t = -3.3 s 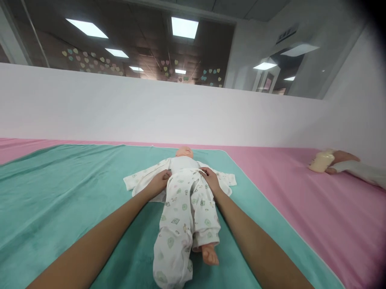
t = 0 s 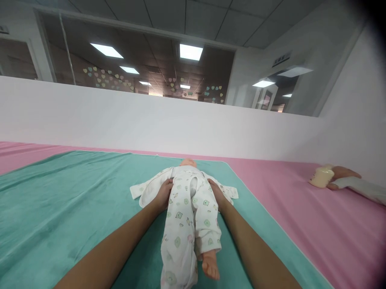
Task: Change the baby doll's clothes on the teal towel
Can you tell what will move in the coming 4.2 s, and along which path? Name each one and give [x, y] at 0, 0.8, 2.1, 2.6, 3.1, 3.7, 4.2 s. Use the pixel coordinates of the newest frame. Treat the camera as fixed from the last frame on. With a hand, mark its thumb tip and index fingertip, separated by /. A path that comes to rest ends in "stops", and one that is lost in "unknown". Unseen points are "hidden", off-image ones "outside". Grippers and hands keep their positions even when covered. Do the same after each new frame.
right hand: [205, 183]/[206, 185] [202, 178]/[205, 184] [204, 189]/[203, 187] [203, 187]/[206, 186] [201, 186]/[201, 183] [204, 179]/[201, 178] [203, 182]/[202, 182]

